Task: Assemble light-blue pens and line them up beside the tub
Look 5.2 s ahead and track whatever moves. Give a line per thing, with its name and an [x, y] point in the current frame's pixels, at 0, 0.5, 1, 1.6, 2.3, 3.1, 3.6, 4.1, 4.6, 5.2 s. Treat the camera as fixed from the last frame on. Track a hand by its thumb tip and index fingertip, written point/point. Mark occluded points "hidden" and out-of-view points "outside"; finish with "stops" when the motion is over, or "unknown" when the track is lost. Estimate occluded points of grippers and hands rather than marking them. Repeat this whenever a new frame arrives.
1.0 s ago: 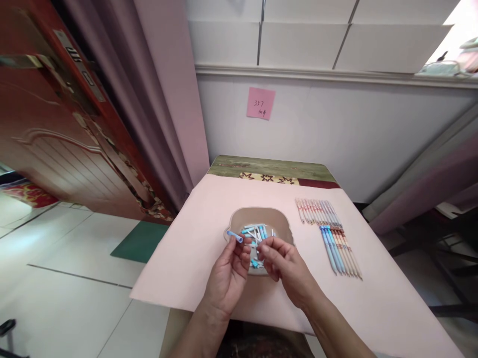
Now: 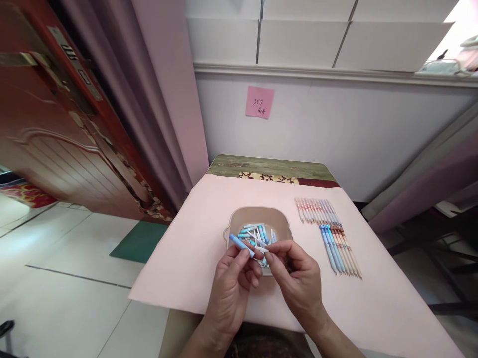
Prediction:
blue pen upper barrel: [240, 245] [244, 249] [245, 247] [247, 246] [244, 233] [242, 235] [253, 238] [258, 251] [213, 238] [216, 241]
small white pen plunger: [261, 250] [260, 257] [261, 254] [268, 252] [259, 234] [258, 234] [263, 244] [260, 248] hidden hidden
left hand: [250, 249]/[253, 247] [259, 254]/[258, 253] [259, 251]/[258, 255] [263, 249]/[262, 253] [260, 236]/[260, 235] [259, 238]/[258, 235] [251, 236]/[254, 236] [257, 246]/[259, 246] [216, 239]/[217, 238] [222, 241]/[222, 241]
right hand: [267, 254]/[267, 254] [262, 260]/[263, 263] [264, 256]/[262, 266] [271, 258]/[270, 261] [266, 237]/[262, 234] [265, 235]/[262, 236] [272, 250]/[270, 247] [269, 254]/[265, 253] [276, 238]/[273, 237] [262, 253]/[257, 254]

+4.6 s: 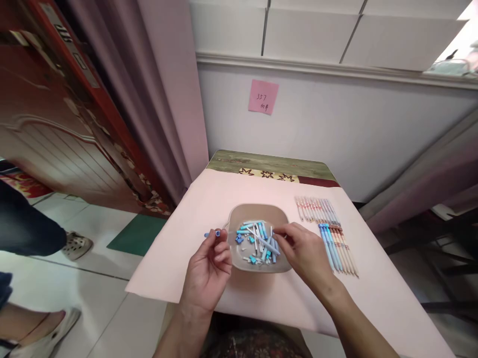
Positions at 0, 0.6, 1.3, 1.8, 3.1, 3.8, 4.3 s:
blue pen upper barrel: [213, 234] [216, 237] [224, 234] [237, 238] [261, 253] [223, 235] [233, 236]
left hand: [216, 235]/[217, 233] [221, 236]/[222, 236] [231, 235]/[232, 236] [240, 239]/[242, 239] [260, 247]/[261, 241] [228, 237]/[228, 235] [239, 238]/[241, 236]
right hand: [276, 236]/[273, 234] [260, 250]/[256, 251] [264, 252]/[262, 251] [269, 239]/[267, 242] [266, 255]/[267, 253] [270, 246]/[268, 248] [280, 237]/[278, 240]

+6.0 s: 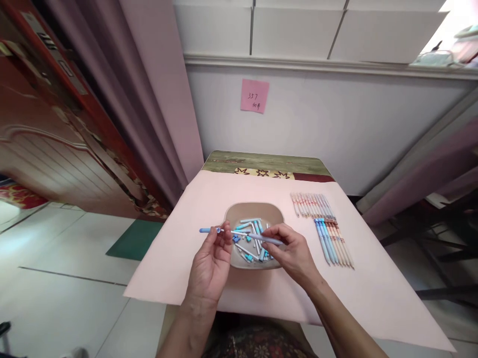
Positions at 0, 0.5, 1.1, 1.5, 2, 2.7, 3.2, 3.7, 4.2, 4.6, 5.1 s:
blue pen upper barrel: [209, 230] [212, 231] [210, 231] [213, 231] [234, 221] [259, 194] [264, 189] [261, 187] [256, 191] [250, 196] [249, 188]
light-blue pen lower barrel: [272, 241] [272, 233] [276, 243] [272, 244] [270, 228] [298, 213] [290, 203] [285, 201] [280, 206] [272, 212] [264, 210]
white pen refill: [243, 234] [241, 235] [241, 235] [249, 239] [260, 215] [277, 198] hidden hidden hidden hidden hidden
left hand: [215, 232]/[217, 225] [219, 234]/[220, 228] [217, 233]/[218, 227] [220, 234]/[221, 227] [243, 224]/[243, 221] [267, 196]/[268, 195] [274, 193]/[274, 194] [272, 192]/[272, 193] [268, 195]/[265, 196] [260, 200]/[259, 201] [259, 198]/[259, 199]
right hand: [265, 245]/[264, 238] [270, 238]/[267, 236] [269, 242]/[271, 242] [264, 243]/[267, 243] [271, 232]/[271, 231] [294, 213]/[293, 213] [289, 203]/[288, 201] [284, 203]/[282, 198] [278, 208]/[280, 207] [269, 212]/[271, 214] [265, 205]/[260, 218]

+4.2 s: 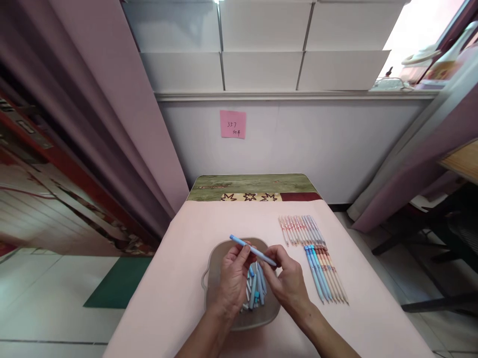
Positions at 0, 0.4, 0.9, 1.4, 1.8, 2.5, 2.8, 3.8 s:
blue pen upper barrel: [238, 241] [233, 247] [229, 242] [256, 244] [258, 242] [258, 238] [259, 239] [242, 259]
light-blue pen lower barrel: [264, 258] [256, 265] [246, 268] [262, 272] [261, 269] [260, 264] [261, 265] [265, 268]
left hand: [251, 246]/[249, 245] [243, 252]/[243, 250] [240, 255]/[241, 254] [231, 275]/[235, 276] [232, 280]/[235, 282] [225, 266]/[230, 269] [230, 269]/[235, 275] [234, 259]/[238, 250]
right hand: [262, 261]/[264, 256] [252, 267]/[256, 266] [247, 264]/[244, 276] [259, 264]/[258, 264] [260, 261]/[258, 260] [259, 257]/[257, 256] [260, 257]/[259, 255] [268, 271]/[263, 265]

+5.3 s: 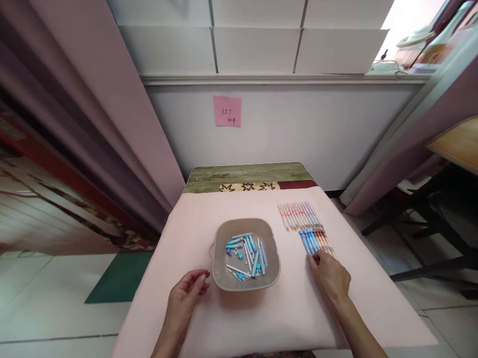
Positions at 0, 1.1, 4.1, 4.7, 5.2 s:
light-blue pen lower barrel: [311, 257] [314, 267] stops
white pen refill: hidden hidden [281, 242] [272, 247] [257, 260]
left hand: [207, 275]/[208, 273] [203, 277]/[202, 272] [259, 251]/[259, 252] [232, 252]/[231, 251] [228, 258]/[230, 257]
right hand: [311, 255]/[315, 262] [250, 262]/[254, 262] [277, 242]/[280, 242] [274, 250]/[274, 248] [257, 266]/[257, 260]

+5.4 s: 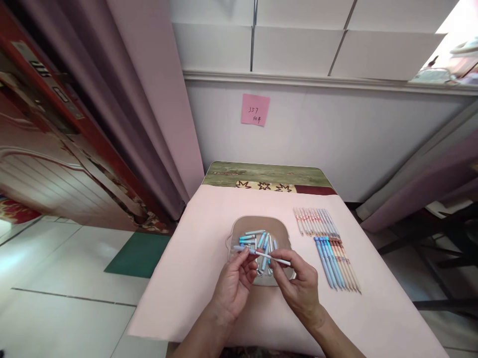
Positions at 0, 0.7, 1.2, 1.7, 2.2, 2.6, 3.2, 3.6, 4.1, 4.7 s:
white pen refill: [271, 258] [232, 244] [234, 251] [234, 257] [238, 269] [239, 267] [236, 266] [241, 268] [235, 266] [239, 268]
light-blue pen lower barrel: [243, 249] [221, 241] [222, 246] [221, 253] [226, 261] stops
left hand: [249, 250]/[250, 249] [225, 244]/[229, 240] [228, 247]/[230, 242] [226, 258]/[221, 248] [226, 255]/[225, 252] [227, 254]/[228, 245] stops
right hand: [275, 264]/[273, 257] [280, 247]/[277, 246] [267, 248]/[268, 250] [266, 253]/[266, 250] [273, 246]/[272, 247] [264, 249]/[264, 246] [266, 249]/[265, 248] [264, 265]/[262, 264] [268, 258]/[260, 254] [262, 261]/[260, 262]

